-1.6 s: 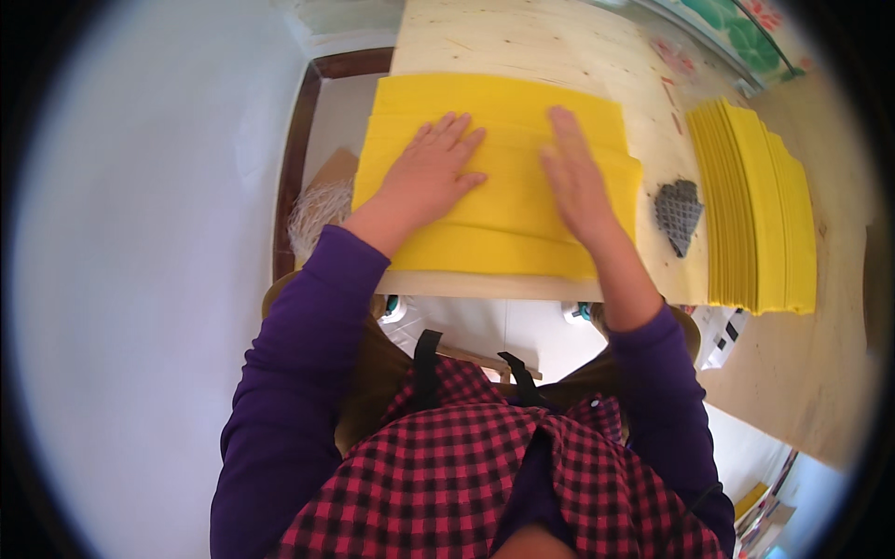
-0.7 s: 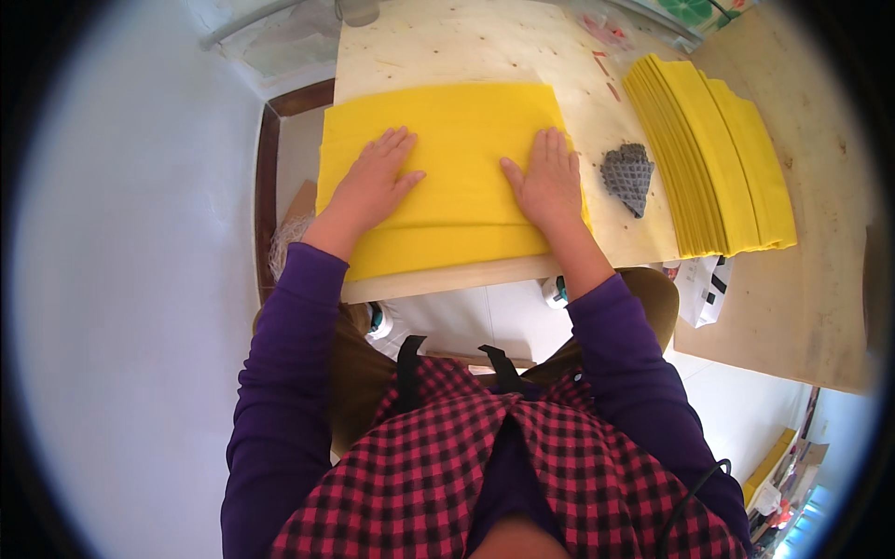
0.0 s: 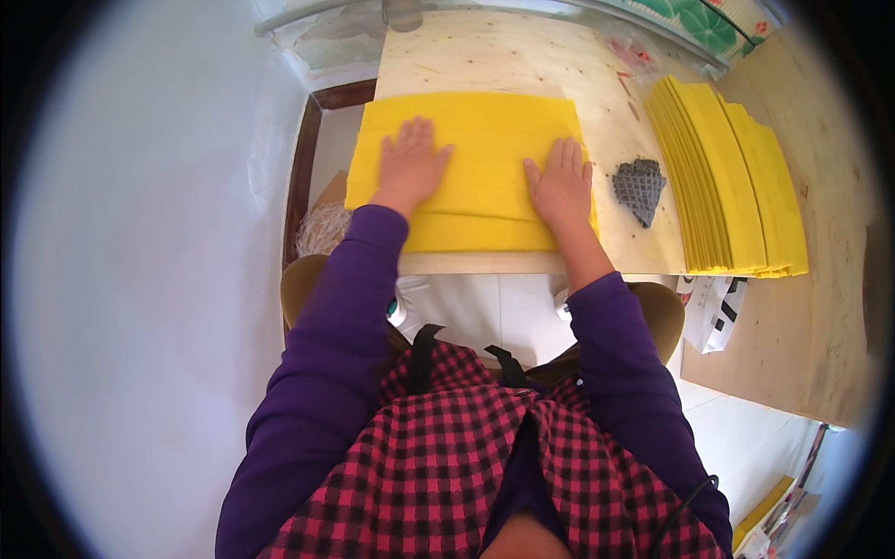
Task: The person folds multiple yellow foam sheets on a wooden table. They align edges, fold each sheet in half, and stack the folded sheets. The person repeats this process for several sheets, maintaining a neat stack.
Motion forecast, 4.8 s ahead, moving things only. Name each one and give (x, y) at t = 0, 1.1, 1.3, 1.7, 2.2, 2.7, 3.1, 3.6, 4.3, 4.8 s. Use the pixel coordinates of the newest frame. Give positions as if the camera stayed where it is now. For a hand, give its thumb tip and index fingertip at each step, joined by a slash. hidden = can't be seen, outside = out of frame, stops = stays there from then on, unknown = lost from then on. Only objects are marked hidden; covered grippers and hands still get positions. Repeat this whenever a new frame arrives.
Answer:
folded yellow foam sheet: (478, 168) (478, 168) (478, 168) (469, 172) (459, 174) (431, 72) (516, 65) (516, 109) (497, 185) (492, 179)
left hand: (448, 150)/(425, 120) (424, 148)/(397, 121) (424, 148)/(399, 121) (424, 149)/(400, 122) (421, 138)/(386, 103) (391, 105)/(396, 71) (468, 93)/(482, 88) (473, 99)/(488, 102) (462, 173)/(454, 138) (540, 178)/(543, 148)
right hand: (528, 162)/(562, 141) (548, 161)/(585, 145) (553, 150)/(572, 125) (484, 135)/(488, 126) (473, 140)/(477, 128) (522, 66)/(509, 47) (546, 126)/(535, 107) (558, 146)/(545, 145) (534, 217)/(554, 187) (501, 247)/(534, 199)

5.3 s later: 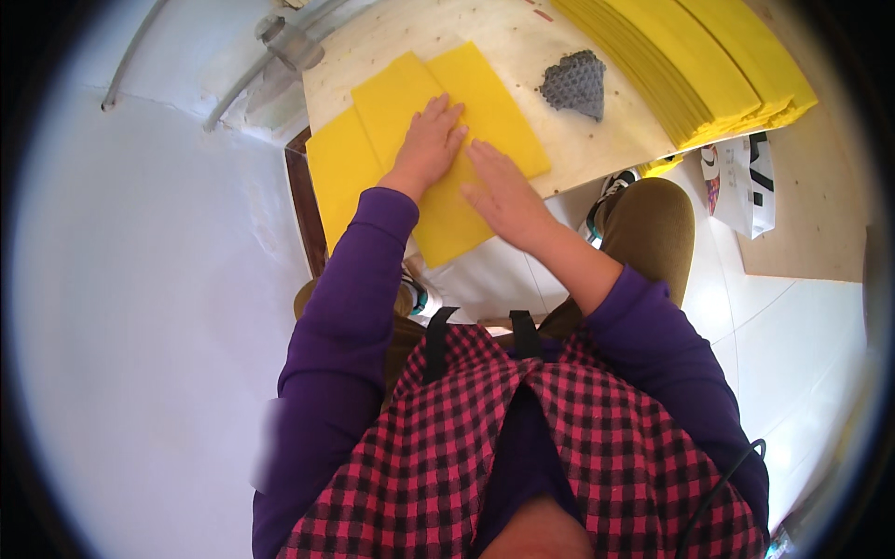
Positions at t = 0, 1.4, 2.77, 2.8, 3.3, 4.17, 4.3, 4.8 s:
folded yellow foam sheet: (427, 154) (427, 154) (427, 154) (427, 154) (427, 154) (434, 156) (432, 154) (471, 173)
left hand: (463, 129)/(459, 106) (470, 133)/(462, 108) (443, 71)/(416, 59) (444, 71)/(416, 59) (447, 67)/(420, 55) (369, 109)/(351, 93) (361, 136)/(346, 122) (444, 248)/(455, 240)
right hand: (460, 190)/(473, 148) (494, 249)/(493, 189) (488, 265)/(493, 198) (489, 266)/(494, 199) (448, 180)/(449, 120) (520, 212)/(520, 233) (513, 205)/(512, 227) (570, 216)/(561, 228)

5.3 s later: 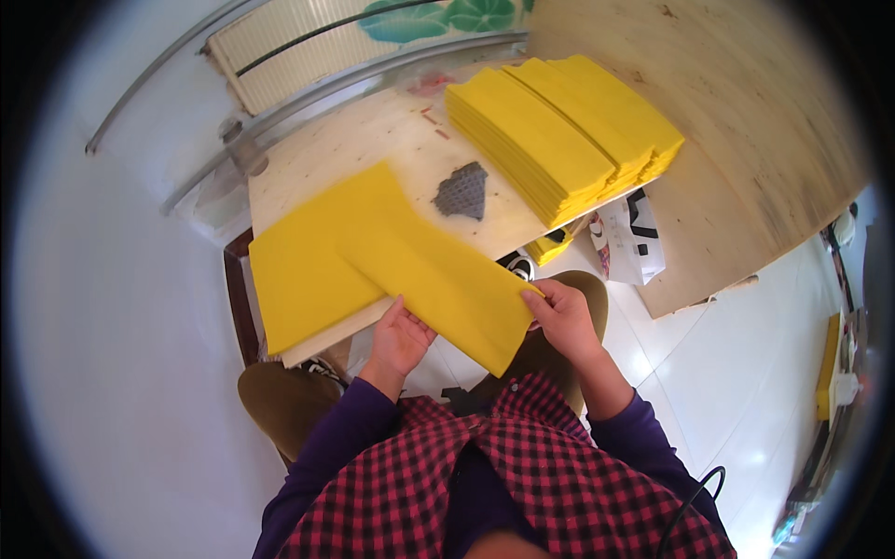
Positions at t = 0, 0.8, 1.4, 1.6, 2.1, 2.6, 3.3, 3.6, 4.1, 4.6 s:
folded yellow foam sheet: (434, 273) (523, 214) (582, 112) (580, 123) (577, 132) (569, 133) (574, 127) (569, 107) stops
stack of flat yellow foam sheets: (324, 259) (324, 259) (324, 259) (324, 259) (324, 259) (324, 259) (324, 259) (336, 260) (345, 258) (350, 259)
left hand: (400, 296)/(421, 288) (444, 176)/(458, 162) (528, 55)/(527, 53) (530, 62)/(527, 62) (525, 70)/(523, 71) (512, 60)/(492, 58) (333, 130)/(317, 109) (254, 255)/(236, 243) (266, 323)/(260, 309) (267, 307)/(265, 295)
right hand: (524, 293)/(517, 296) (651, 262)/(643, 262) (664, 138)/(655, 141) (652, 133)/(645, 138) (645, 138)/(643, 143) (645, 143)/(644, 145) (653, 149)/(655, 150) (652, 154)/(650, 152) (460, 232)/(459, 231) (418, 235)/(427, 212)

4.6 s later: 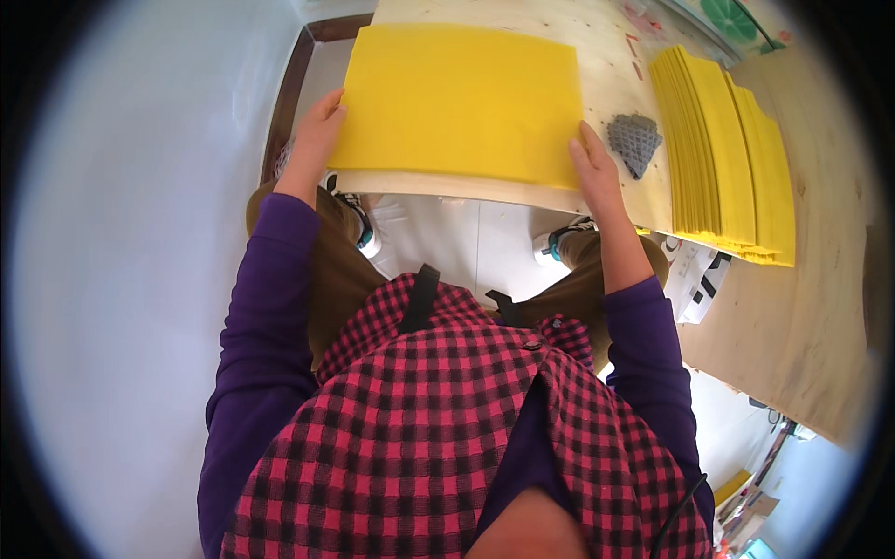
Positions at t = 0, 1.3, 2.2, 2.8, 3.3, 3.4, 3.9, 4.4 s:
stack of flat yellow foam sheets: (459, 105) (466, 121) (466, 104) (451, 101) (443, 106) (442, 105) (434, 101) (433, 96)
left hand: (343, 106)/(346, 91) (376, 75)/(381, 68) (363, 38)/(365, 31) (367, 47)/(361, 43) (362, 50)/(364, 43) (362, 51)/(366, 45) (350, 38)/(355, 31) (352, 30)/(361, 36)
right hand: (570, 141)/(584, 125) (564, 98)/(566, 91) (565, 103)/(568, 97) (463, 29)/(462, 21) (402, 23)/(402, 18) (402, 25)/(403, 21) (418, 17)/(421, 13) (447, 12)/(439, 7)

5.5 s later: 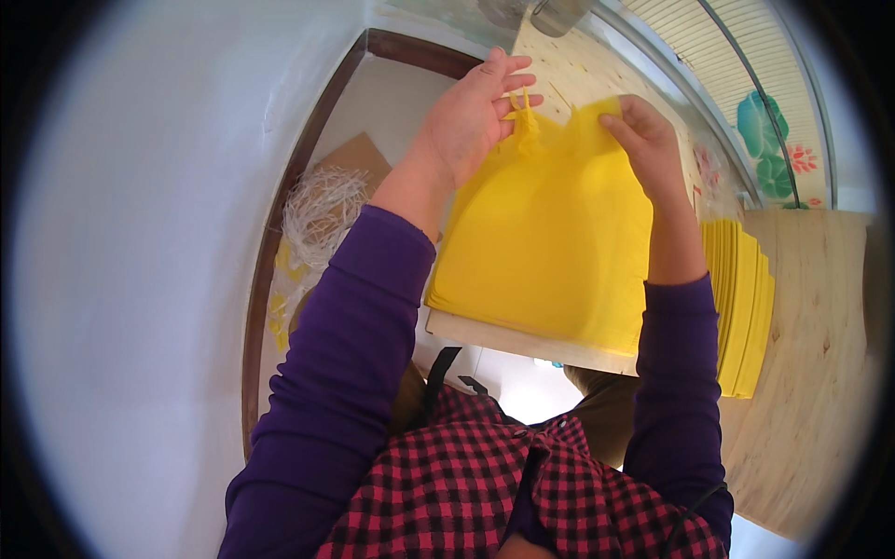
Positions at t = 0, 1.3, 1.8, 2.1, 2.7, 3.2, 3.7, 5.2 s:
stack of flat yellow foam sheets: (545, 235) (535, 235) (536, 239) (542, 230) (542, 230) (561, 247) (571, 253) (580, 259)
left hand: (495, 46)/(528, 65) (442, 40)/(440, 46) (444, 37)/(444, 45) (440, 44)/(444, 50) (543, 145)/(545, 151) (503, 206)/(515, 197) (502, 218)/(516, 210) (506, 211)/(517, 210)
right hand: (605, 118)/(601, 112) (523, 136)/(524, 132) (540, 144)/(539, 142) (524, 128)/(510, 100) (617, 255)/(624, 234) (640, 284)/(641, 276) (635, 301)/(634, 287) (633, 312)/(632, 296)

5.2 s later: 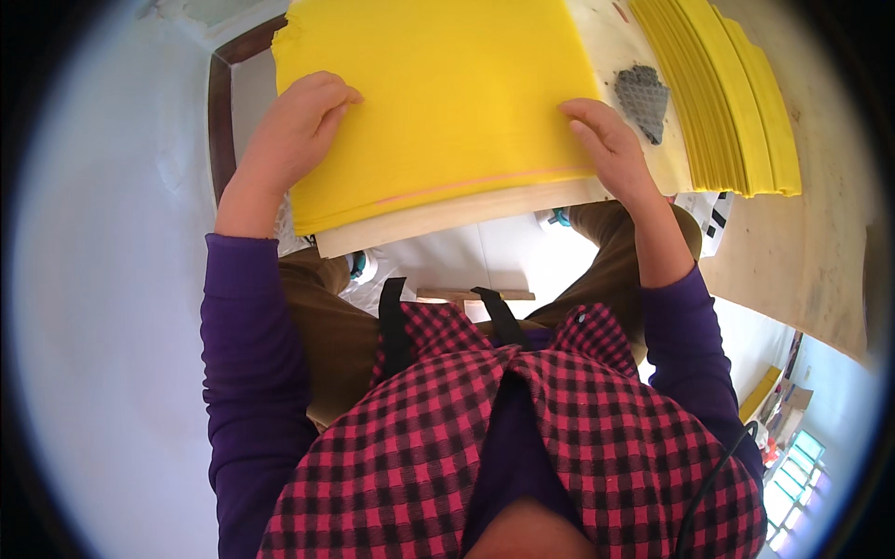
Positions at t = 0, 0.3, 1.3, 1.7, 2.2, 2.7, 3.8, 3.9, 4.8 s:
stack of flat yellow foam sheets: (441, 95) (447, 98) (501, 80) stops
grey textured cloth: (642, 99) (642, 99) (632, 89) (629, 89) (620, 82) (631, 71) stops
left hand: (335, 107)/(347, 98) (335, 107)/(346, 99) (335, 88)/(350, 76) (401, 100)/(423, 84) (549, 127)/(563, 106) (550, 136)/(557, 111) stops
right hand: (576, 121)/(568, 105) (597, 104)/(585, 95) (628, 88)/(633, 86) (637, 66)/(624, 76) (614, 91)/(625, 77) (635, 77)/(635, 64) (638, 111)/(592, 90) (636, 111)/(593, 91) (585, 139)/(589, 107)

